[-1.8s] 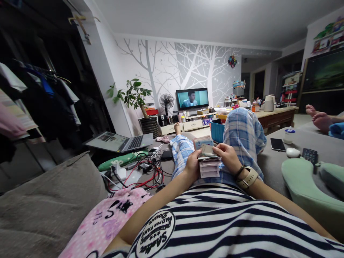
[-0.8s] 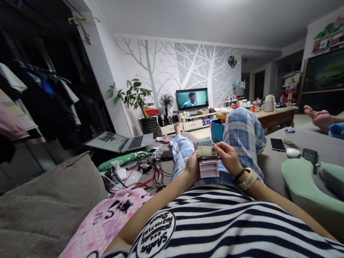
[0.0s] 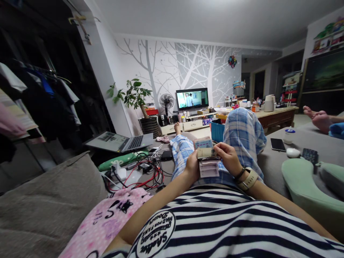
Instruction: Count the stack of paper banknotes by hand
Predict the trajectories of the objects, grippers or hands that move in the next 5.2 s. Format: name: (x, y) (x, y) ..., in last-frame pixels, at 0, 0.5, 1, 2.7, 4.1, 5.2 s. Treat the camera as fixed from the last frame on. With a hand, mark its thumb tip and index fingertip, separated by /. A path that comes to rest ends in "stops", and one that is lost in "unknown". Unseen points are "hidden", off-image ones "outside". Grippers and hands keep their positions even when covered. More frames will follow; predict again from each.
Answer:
left hand: (201, 147)/(208, 146) (202, 148)/(208, 146) (206, 152)/(207, 147) unknown

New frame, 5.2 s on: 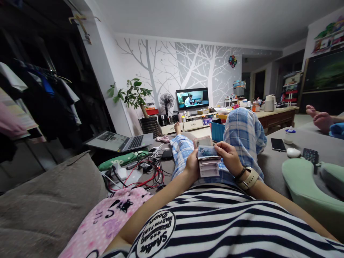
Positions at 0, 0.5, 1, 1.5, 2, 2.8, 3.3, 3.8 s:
left hand: (201, 144)/(208, 145) (201, 146)/(208, 146) (206, 151)/(208, 147) (202, 148)/(208, 147) (202, 147)/(208, 146) (201, 147)/(208, 146) (204, 150)/(208, 149) (204, 149)/(208, 148)

